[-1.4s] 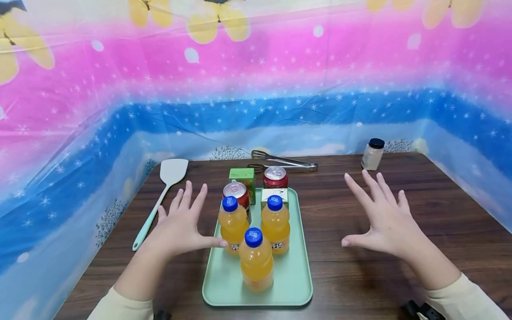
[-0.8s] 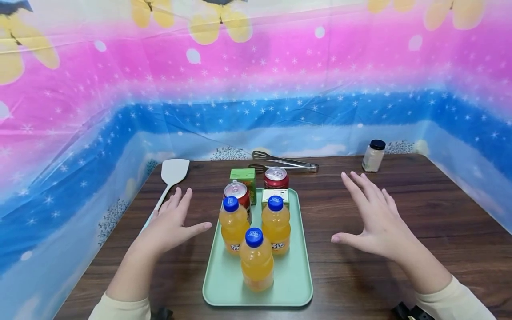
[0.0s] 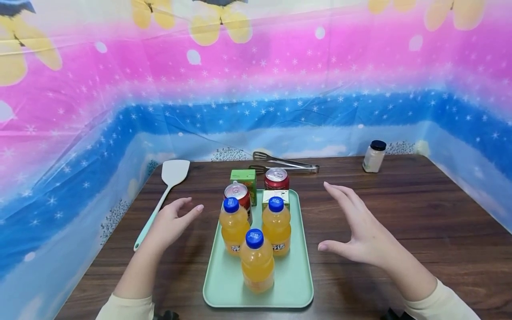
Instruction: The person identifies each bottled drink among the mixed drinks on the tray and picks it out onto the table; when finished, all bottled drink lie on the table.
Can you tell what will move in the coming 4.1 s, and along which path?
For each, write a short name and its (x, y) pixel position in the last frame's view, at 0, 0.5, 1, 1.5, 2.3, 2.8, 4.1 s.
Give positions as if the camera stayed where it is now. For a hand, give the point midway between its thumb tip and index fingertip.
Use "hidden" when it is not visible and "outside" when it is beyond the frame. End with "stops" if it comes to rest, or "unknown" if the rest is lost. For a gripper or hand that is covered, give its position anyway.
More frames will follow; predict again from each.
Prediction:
left hand: (195, 199) (197, 203) (202, 216) (211, 220) (216, 222) stops
right hand: (314, 213) (308, 216) (302, 222) (292, 229) (278, 232) (270, 237) (254, 243)

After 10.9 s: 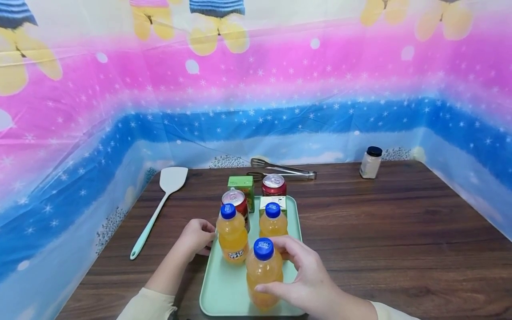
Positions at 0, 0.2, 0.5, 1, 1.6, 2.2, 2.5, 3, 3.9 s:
orange soda bottle with blue cap: (265, 273) (269, 270) (272, 269) (279, 266) (285, 265) (288, 264) (291, 265) (296, 263) (304, 262)
right hand: (255, 257) (259, 255) (263, 253) (269, 250) (275, 249) (279, 249) (281, 249) (286, 249) (293, 247)

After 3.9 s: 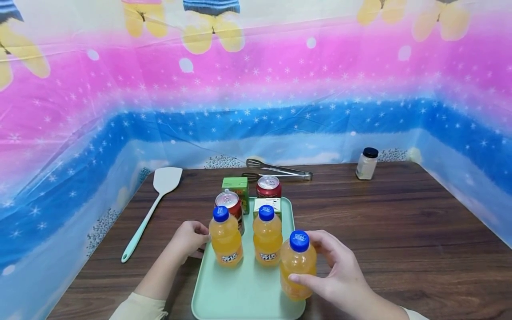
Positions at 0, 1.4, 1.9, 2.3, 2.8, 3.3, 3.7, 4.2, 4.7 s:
orange soda bottle with blue cap: (298, 266) (309, 265) (312, 264) (316, 260) (317, 257) (318, 253) (318, 248) (319, 240) (318, 236)
right hand: (287, 251) (298, 250) (302, 248) (305, 245) (306, 242) (307, 238) (308, 234) (310, 227) (310, 222)

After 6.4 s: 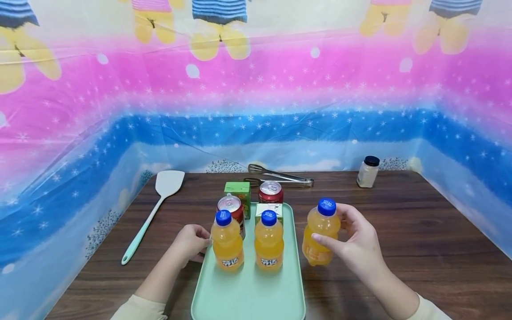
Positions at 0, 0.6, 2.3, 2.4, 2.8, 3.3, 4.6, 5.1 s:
orange soda bottle with blue cap: (322, 233) (321, 230) (322, 223) (322, 223) (322, 222) hidden (323, 221) (323, 221)
right hand: (312, 218) (312, 214) (313, 207) stops

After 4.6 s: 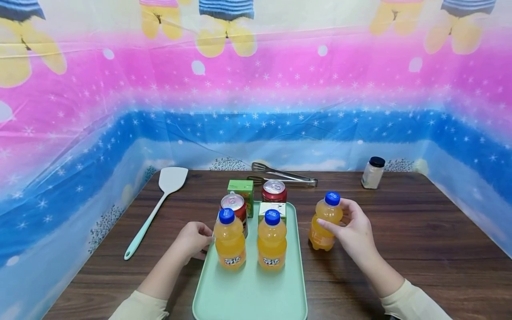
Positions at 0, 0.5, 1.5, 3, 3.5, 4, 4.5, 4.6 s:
right hand: (319, 207) (319, 206) (319, 207) (321, 204) (324, 201) (328, 198) (331, 197) (332, 196)

